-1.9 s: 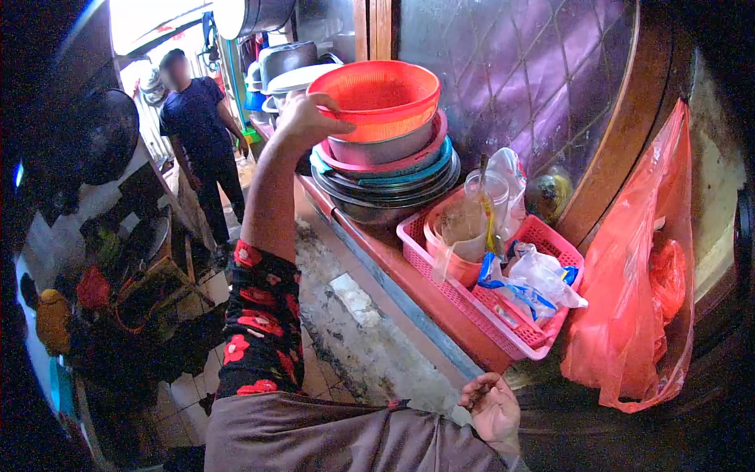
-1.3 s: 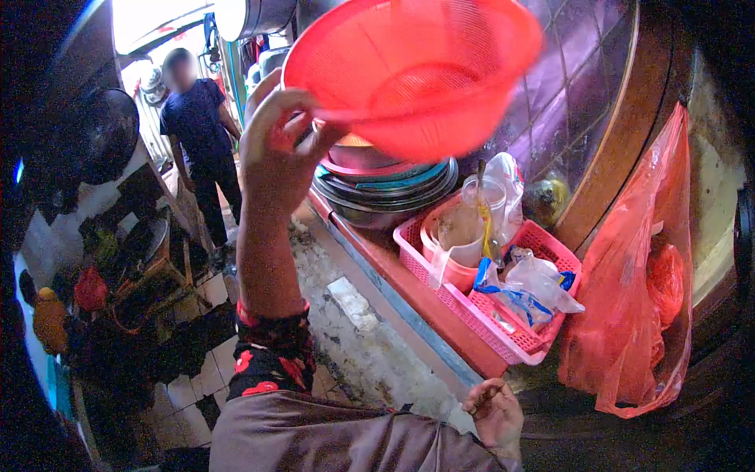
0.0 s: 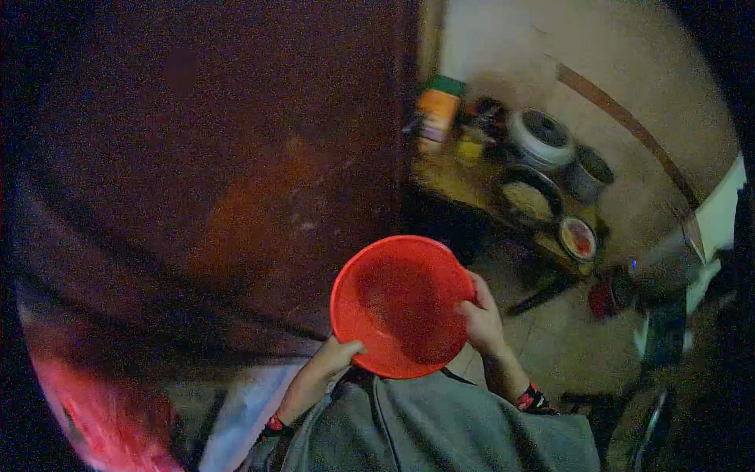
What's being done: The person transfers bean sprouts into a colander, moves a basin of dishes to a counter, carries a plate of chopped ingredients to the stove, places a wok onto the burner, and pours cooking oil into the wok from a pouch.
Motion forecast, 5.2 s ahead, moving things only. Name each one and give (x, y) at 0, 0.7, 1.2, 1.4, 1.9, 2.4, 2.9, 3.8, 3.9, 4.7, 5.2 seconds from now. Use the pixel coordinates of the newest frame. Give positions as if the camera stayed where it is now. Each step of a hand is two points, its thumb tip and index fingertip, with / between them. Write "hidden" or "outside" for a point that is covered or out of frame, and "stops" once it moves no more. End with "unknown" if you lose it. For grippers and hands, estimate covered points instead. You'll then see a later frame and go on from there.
red plastic colander: (402, 307) (448, 218) (470, 200) (472, 197) (476, 188) (462, 198) (466, 192) (466, 197) (467, 197) (452, 213) (474, 185)
bunch of bean sprouts: (527, 201) (527, 201) (527, 201) (527, 201) (530, 184) (482, 169) (459, 204) (456, 198) (461, 209) (449, 224) (468, 197)
left hand: (364, 346)/(365, 331) (413, 228)/(418, 220) (448, 212)/(443, 206) (456, 209)/(447, 205) (462, 196)/(449, 193) (444, 208)/(436, 206) (449, 201)/(439, 203) (450, 203)/(443, 207) (450, 203)/(443, 206) (432, 227)/(430, 232) (460, 196)/(454, 199)
right hand: (458, 307)/(459, 272) (502, 231)/(531, 224) (526, 208)/(535, 184) (526, 217)/(526, 197) (533, 191)/(536, 177) (500, 170)/(500, 152) (508, 211)/(505, 195) (487, 173)/(491, 161) (490, 176)/(494, 163) (520, 221)/(522, 213) (521, 175)/(524, 162)

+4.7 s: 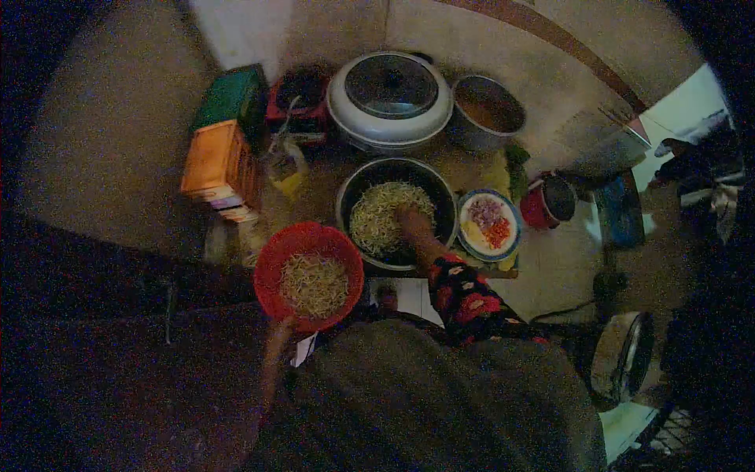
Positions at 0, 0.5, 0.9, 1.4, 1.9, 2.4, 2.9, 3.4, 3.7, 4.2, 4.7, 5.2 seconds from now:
red plastic colander: (309, 276) (308, 271) (310, 272) (311, 262) (309, 263) (309, 261) (310, 261) (306, 264) (311, 261) (310, 263) (311, 268) (309, 274)
bunch of bean sprouts: (314, 284) (310, 281) (305, 285) (312, 270) (309, 271) (309, 269) (311, 268) (309, 270) (313, 266) (313, 269) (312, 274) (309, 278)
left hand: (294, 315)/(297, 312) (296, 306)/(294, 297) (300, 307)/(302, 301) (292, 294)/(293, 288) (293, 297)/(292, 285) (294, 296)/(295, 281) (298, 296)/(303, 291) (288, 303)/(294, 296) (295, 298)/(299, 291) (295, 300)/(296, 290) (305, 307)/(300, 296) (289, 309)/(287, 292)
right hand: (404, 230)/(403, 215) (374, 212)/(372, 182) (306, 281)/(291, 262) (373, 224)/(360, 208) (371, 218)/(373, 193) (341, 226)/(342, 196) (365, 214)/(367, 201) (390, 246)/(392, 242) (390, 246)/(392, 243) (391, 242)/(393, 218) (391, 225)/(397, 214) (339, 259)/(335, 244)

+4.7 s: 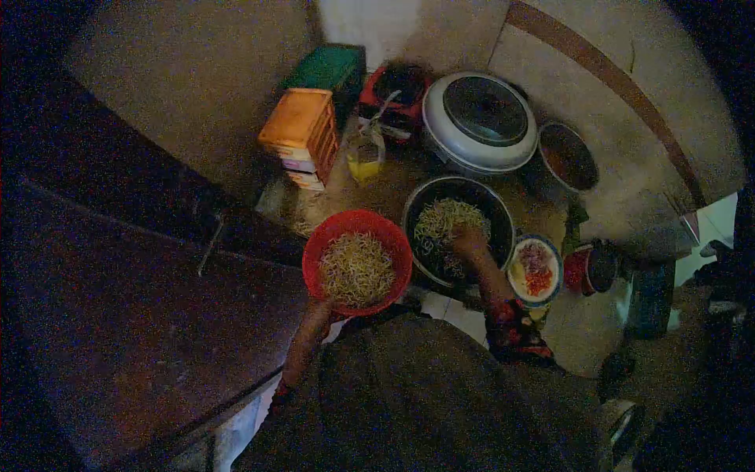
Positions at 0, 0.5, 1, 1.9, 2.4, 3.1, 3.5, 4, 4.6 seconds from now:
red plastic colander: (357, 263) (356, 268) (354, 342) (415, 327) (454, 322) (432, 316) (420, 295) (406, 278) (427, 277)
bunch of bean sprouts: (356, 269) (353, 273) (341, 327) (415, 325) (454, 315) (429, 311) (416, 290) (403, 271) (425, 273)
left hand: (341, 298)/(338, 287) (325, 296)/(328, 279) (306, 327)/(325, 305) (414, 273)/(435, 288) (467, 277)/(486, 294) (423, 272)/(459, 270) (418, 255)/(446, 257) (414, 238)/(442, 249) (434, 236)/(461, 252)
right hand: (446, 245)/(454, 236) (393, 263)/(394, 247) (337, 347)/(354, 318) (394, 375)/(406, 389) (413, 360)/(429, 367) (415, 361)/(438, 365) (401, 334)/(419, 343) (373, 318)/(394, 329) (396, 315)/(416, 327)

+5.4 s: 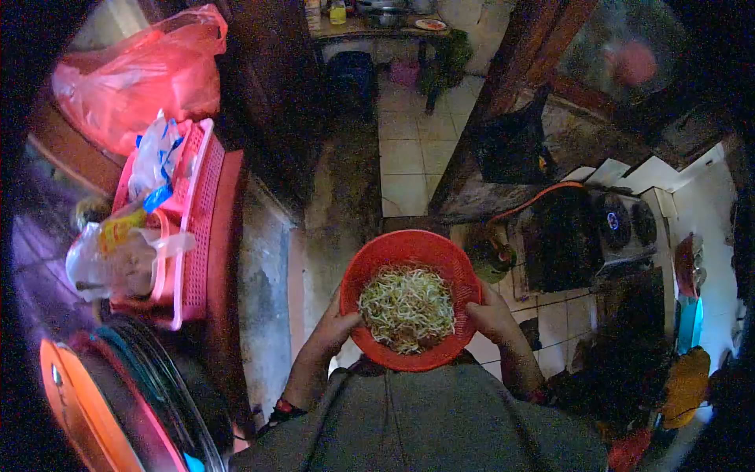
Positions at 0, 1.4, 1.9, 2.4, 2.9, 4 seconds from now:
red plastic colander: (412, 300) (474, 349) (616, 325) (655, 308) (686, 312) (691, 335)
bunch of bean sprouts: (406, 309) (461, 352) (585, 331) (636, 312) (677, 317) (688, 342)
left hand: (365, 317)/(356, 275) (439, 345)/(440, 308) (622, 314)/(599, 301) (650, 294)/(645, 282) (671, 285)/(663, 282) (673, 272)/(668, 272)
right hand: (469, 307)/(464, 284) (518, 384)/(526, 358) (640, 347)/(643, 330) (667, 343)/(668, 335) (691, 336)/(690, 333) (688, 342)/(691, 344)

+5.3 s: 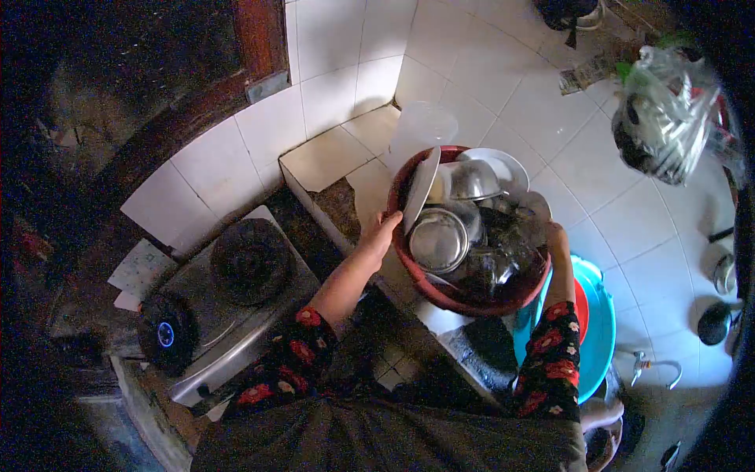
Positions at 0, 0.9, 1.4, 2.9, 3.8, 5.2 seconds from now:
dark red basin of dishes: (472, 230) (428, 257) (348, 313) outside hidden (49, 317)
left hand: (398, 215)/(393, 215) (346, 256)/(341, 245) (256, 358)/(250, 342) unknown
right hand: (540, 223)/(549, 226) (514, 247)/(511, 245) (462, 289)/(456, 284) (129, 457)/(124, 454) (74, 401)/(73, 399) (57, 297)/(58, 293)

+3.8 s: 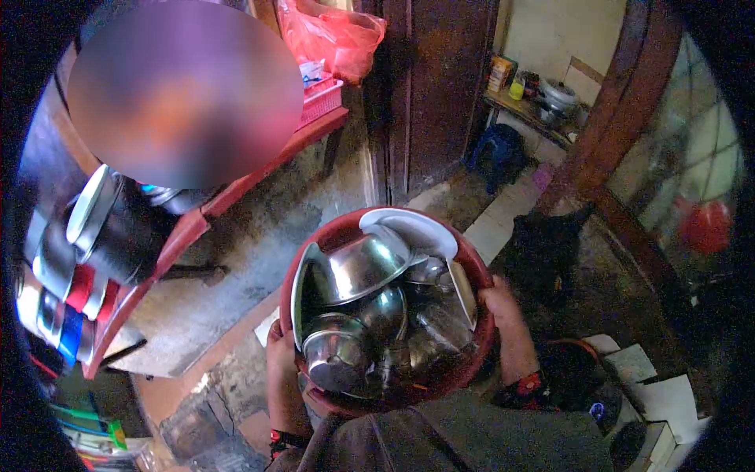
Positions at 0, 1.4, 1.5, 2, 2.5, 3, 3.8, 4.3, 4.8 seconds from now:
dark red basin of dishes: (387, 310) (502, 141) (481, 144) (471, 144) (475, 147) (474, 132) (475, 133) (475, 115) (479, 115)
left hand: (298, 324)/(296, 314) (461, 111)/(462, 109) (443, 111)/(446, 109) (440, 110)/(443, 110) (444, 117)/(449, 117) (444, 105)/(449, 105) (448, 100)/(455, 102) (437, 86)/(440, 87) (443, 91)/(446, 92)
right hand: (480, 291)/(475, 279) (544, 178)/(545, 177) (524, 190)/(527, 189) (512, 195)/(517, 195) (505, 200)/(511, 201) (502, 177)/(508, 179) (505, 186)/(510, 191) (520, 160)/(526, 164) (531, 148)/(534, 149)

